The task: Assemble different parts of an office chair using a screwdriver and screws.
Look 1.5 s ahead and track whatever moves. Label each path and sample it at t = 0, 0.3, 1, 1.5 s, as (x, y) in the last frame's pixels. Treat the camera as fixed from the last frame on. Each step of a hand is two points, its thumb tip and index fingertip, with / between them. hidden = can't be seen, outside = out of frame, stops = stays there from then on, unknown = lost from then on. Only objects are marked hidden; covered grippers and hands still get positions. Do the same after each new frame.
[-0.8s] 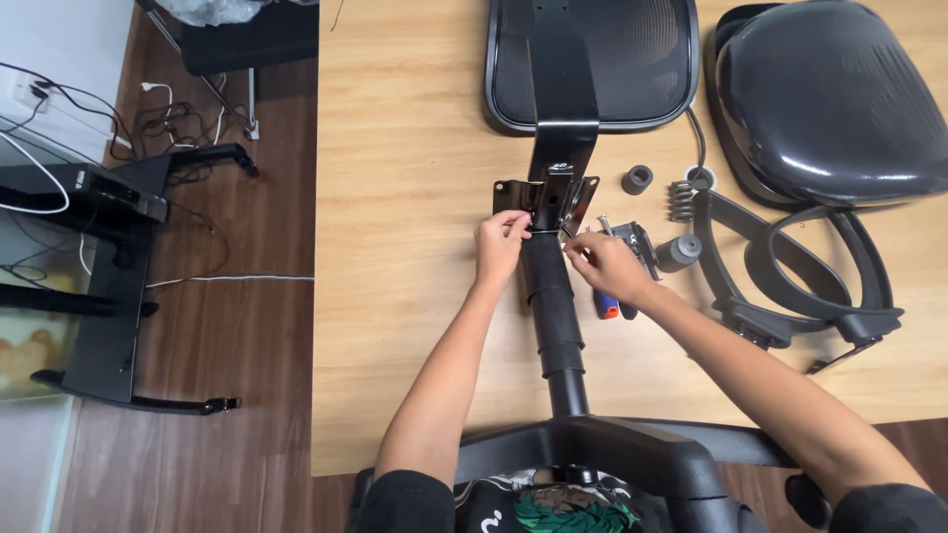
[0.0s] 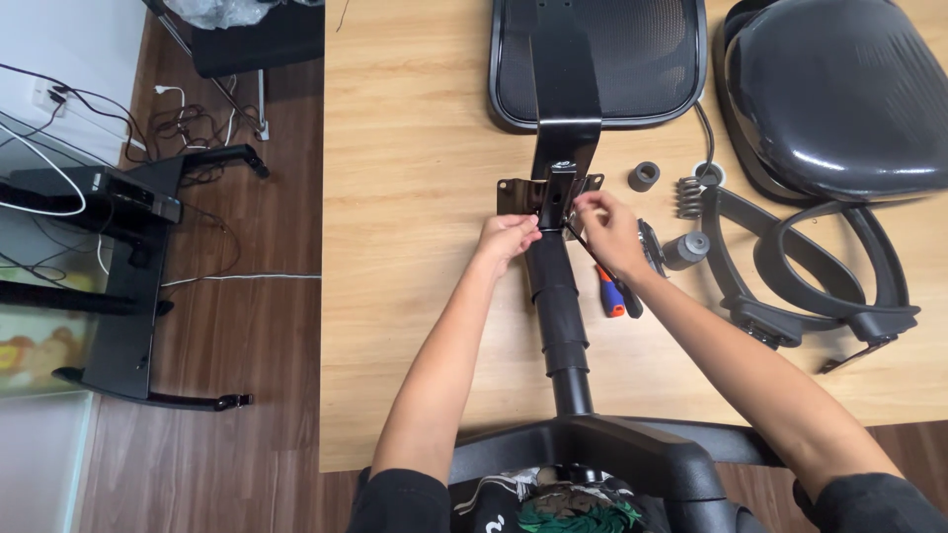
right hand: (578, 210)/(574, 207) (596, 117)/(586, 122) (579, 112)/(588, 133) (580, 108)/(585, 128)

